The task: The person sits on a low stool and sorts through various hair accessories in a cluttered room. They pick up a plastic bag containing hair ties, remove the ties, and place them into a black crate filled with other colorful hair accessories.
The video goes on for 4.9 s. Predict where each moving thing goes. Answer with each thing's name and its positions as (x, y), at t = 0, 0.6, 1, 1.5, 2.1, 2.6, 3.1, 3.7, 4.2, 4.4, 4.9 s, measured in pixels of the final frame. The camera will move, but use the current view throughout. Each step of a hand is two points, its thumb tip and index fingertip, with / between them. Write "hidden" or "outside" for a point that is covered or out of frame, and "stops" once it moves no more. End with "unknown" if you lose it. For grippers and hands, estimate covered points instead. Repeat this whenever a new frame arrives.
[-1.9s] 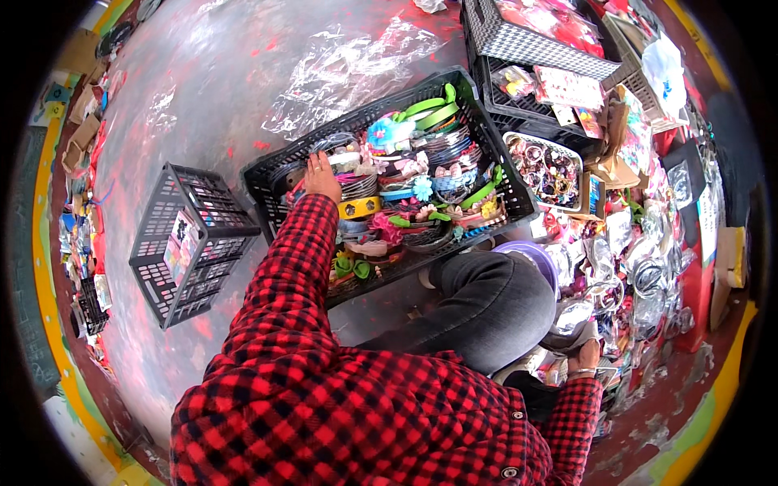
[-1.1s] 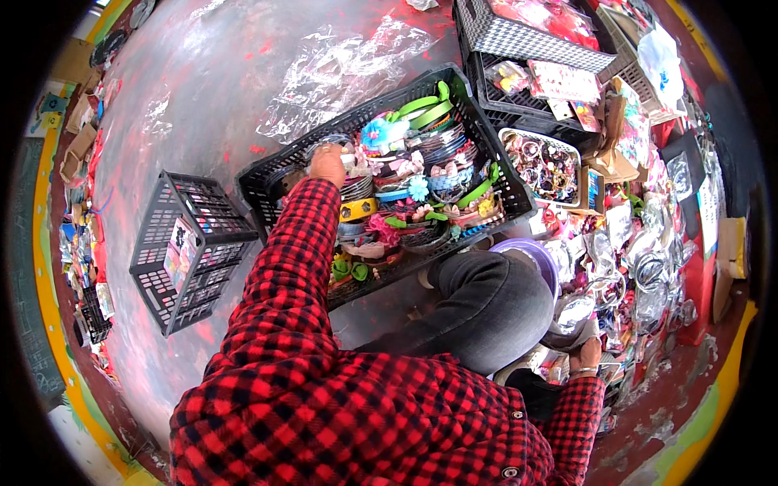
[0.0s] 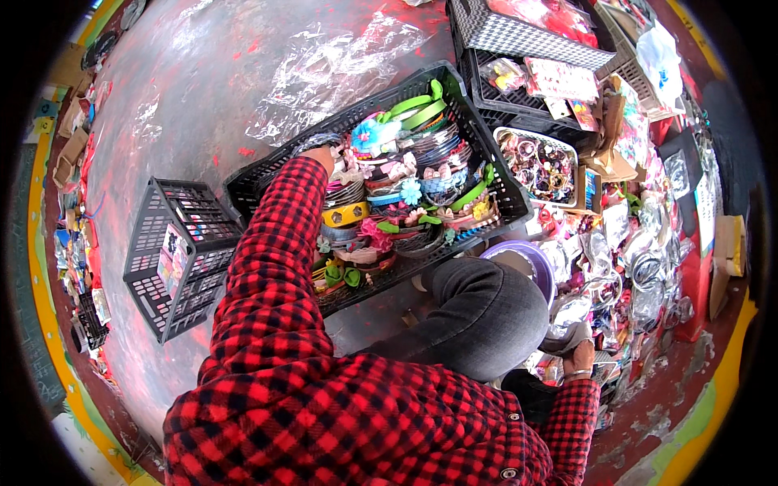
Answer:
grey cloth rag: (569, 339) (568, 338) (567, 336) (565, 337) (565, 337) (561, 343) (606, 367) (617, 417) (625, 424) stops
left hand: (332, 159)/(324, 157) (331, 169)/(322, 166) (327, 165)/(320, 162) (326, 167)/(319, 163) (326, 168)/(312, 149) (330, 166)/(319, 144) (343, 158)/(349, 148) unknown
right hand: (579, 332)/(574, 321) (572, 338)/(568, 331) (576, 329)/(568, 326) (568, 341)/(568, 330) (566, 343)/(568, 333) (572, 341)/(571, 333) (629, 390)/(630, 361) (629, 440)/(641, 422) (627, 453)/(641, 431) (630, 452)/(643, 428) (619, 465)/(636, 439)

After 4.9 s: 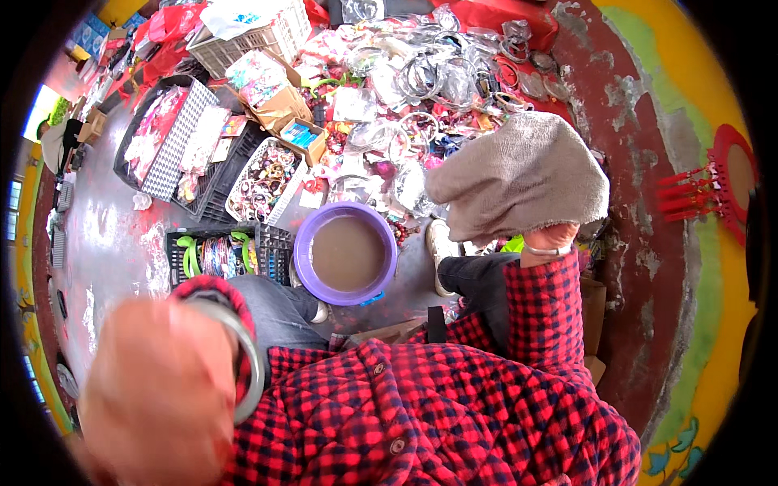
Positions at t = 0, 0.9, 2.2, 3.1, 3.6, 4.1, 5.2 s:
grey cloth rag: (520, 176) (511, 208) (422, 194) (381, 211) (388, 202) (395, 194) (402, 205)
clear plastic bag of dark headbands: (354, 191) (354, 191) (288, 100) (326, 117) (349, 120) (339, 124) (352, 133)
left hand: (174, 432)/(194, 422) (334, 202)/(326, 200) (253, 117)/(267, 97) (277, 127)/(296, 113) (334, 137)/(347, 125) (299, 129)/(312, 116) (315, 133)/(320, 126)
right hand: (586, 192)/(559, 150) (535, 202)/(525, 173) (404, 211)/(413, 199) (385, 151)/(377, 144) (376, 156)/(379, 153) (407, 137)/(414, 126) (390, 161)/(392, 156)

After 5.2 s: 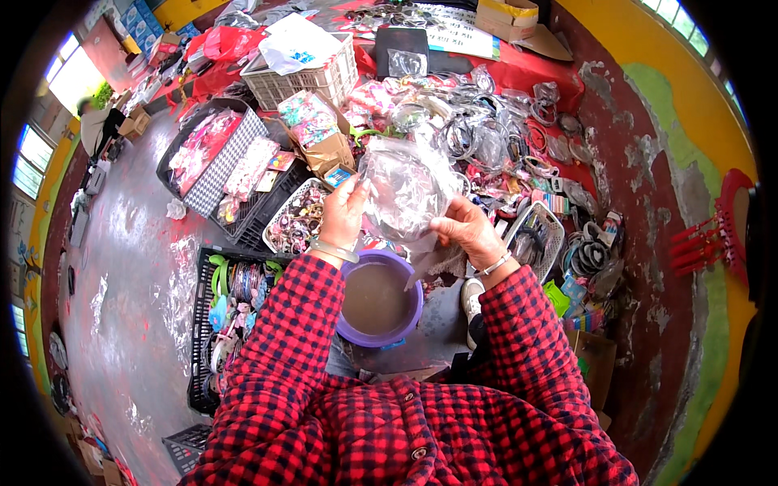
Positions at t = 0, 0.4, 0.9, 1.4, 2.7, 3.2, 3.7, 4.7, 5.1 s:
grey cloth rag: (440, 259) (441, 255) (438, 265) (435, 274) hidden hidden (427, 273) (437, 259) (440, 268)
clear plastic bag of dark headbands: (405, 191) (403, 190) (403, 200) (396, 221) (406, 224) (407, 248) (412, 221) (409, 220) (415, 223)
left hand: (366, 185)/(370, 179) (351, 177)/(349, 163) (392, 201)/(387, 182) (368, 184)/(373, 185) (401, 229)/(395, 228) (393, 215)/(395, 205) (399, 216)/(403, 182) (396, 211)/(396, 191) (405, 226)/(411, 184)
right hand: (434, 219)/(434, 214) (428, 225)/(432, 206) (430, 228)/(431, 208) (418, 230)/(427, 221) (419, 233)/(431, 216) (434, 216)/(441, 200) (415, 227)/(429, 213) (442, 214)/(437, 215) (430, 218)/(427, 212)

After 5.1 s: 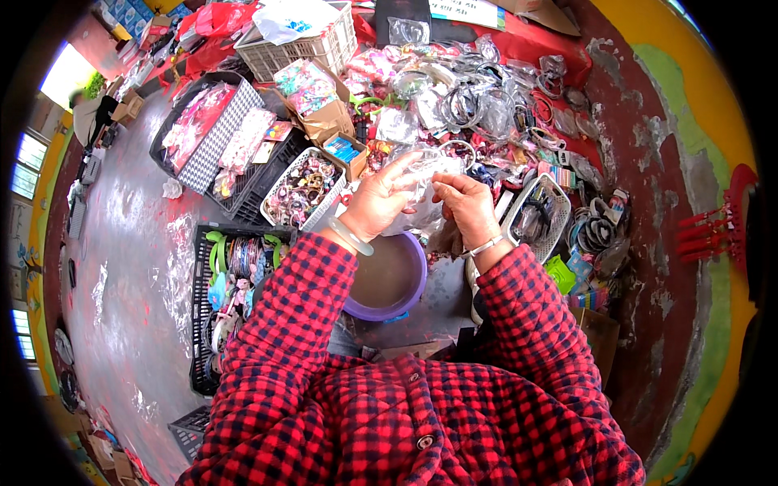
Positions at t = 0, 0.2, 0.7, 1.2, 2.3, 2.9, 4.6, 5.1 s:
grey cloth rag: (447, 239) (443, 244) (442, 241) (441, 237) (446, 236) (450, 240) (453, 237) (460, 252)
clear plastic bag of dark headbands: (421, 192) (416, 193) (414, 179) (419, 187) (418, 190) (411, 201) (409, 234) (410, 257)
left hand: (411, 195)/(416, 150) (413, 199)/(416, 154) (418, 202)/(430, 161) (418, 194)/(430, 174) (421, 198)/(416, 186) (401, 187)/(401, 152) (406, 211)/(411, 179) (405, 255)/(404, 244)
right hand: (436, 186)/(433, 181) (429, 193)/(429, 195) (433, 199)/(445, 202) (442, 189)/(439, 194) (438, 190)/(436, 194) (433, 183)/(437, 184) (438, 220)/(429, 190) (441, 251)/(436, 240)

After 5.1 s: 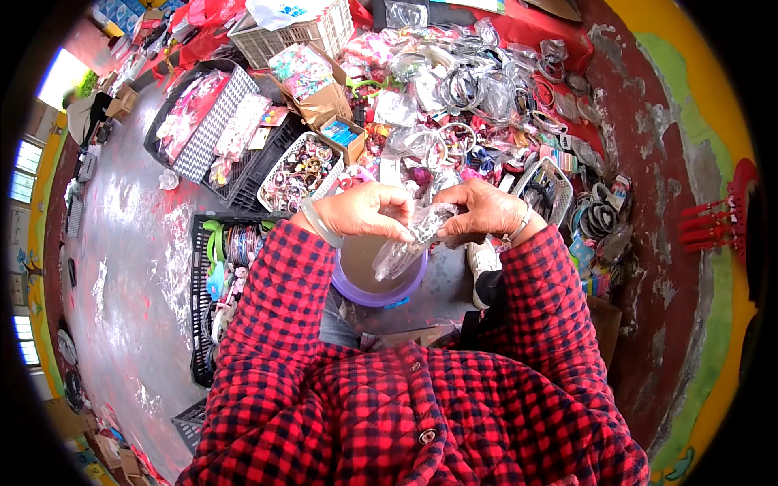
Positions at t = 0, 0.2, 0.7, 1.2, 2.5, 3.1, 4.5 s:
clear plastic bag of dark headbands: (411, 241) (411, 237) (417, 242) (411, 232) (414, 235) (418, 241) (426, 236)
left hand: (405, 239)/(404, 227) (406, 235)/(401, 226) (403, 225)/(396, 222) (404, 226)/(402, 214) (412, 205)/(410, 204) (413, 214)/(405, 209) (412, 215)/(413, 208)
right hand: (443, 235)/(438, 223) (445, 230)/(443, 224) (437, 221)/(439, 221) (427, 196)/(441, 209) (427, 185)/(438, 203) (425, 185)/(434, 206) (427, 192)/(444, 200)

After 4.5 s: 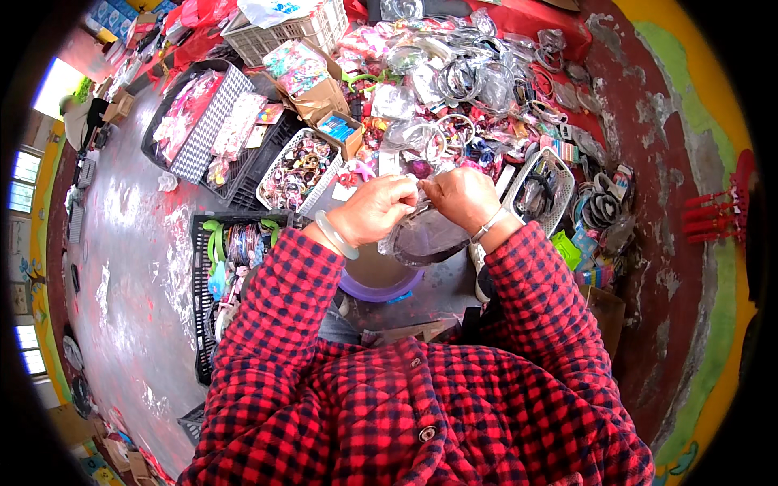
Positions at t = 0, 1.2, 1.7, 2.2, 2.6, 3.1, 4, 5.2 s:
clear plastic bag of dark headbands: (425, 231) (423, 223) (420, 212) (421, 202) (427, 203) (411, 173) (417, 171) (414, 183)
left hand: (410, 210)/(411, 203) (402, 188)/(404, 179) (411, 187)/(408, 170) (398, 177)/(391, 138) (404, 181)/(419, 161) (403, 175)/(399, 157) (418, 178)/(420, 153) (410, 180)/(404, 148)
right hand: (425, 185)/(443, 193) (433, 161)/(434, 186) (435, 158)/(429, 175) (447, 146)/(438, 158) (453, 140)/(442, 151) (418, 170)/(433, 157) (437, 163)/(442, 164) (424, 178)/(438, 179)

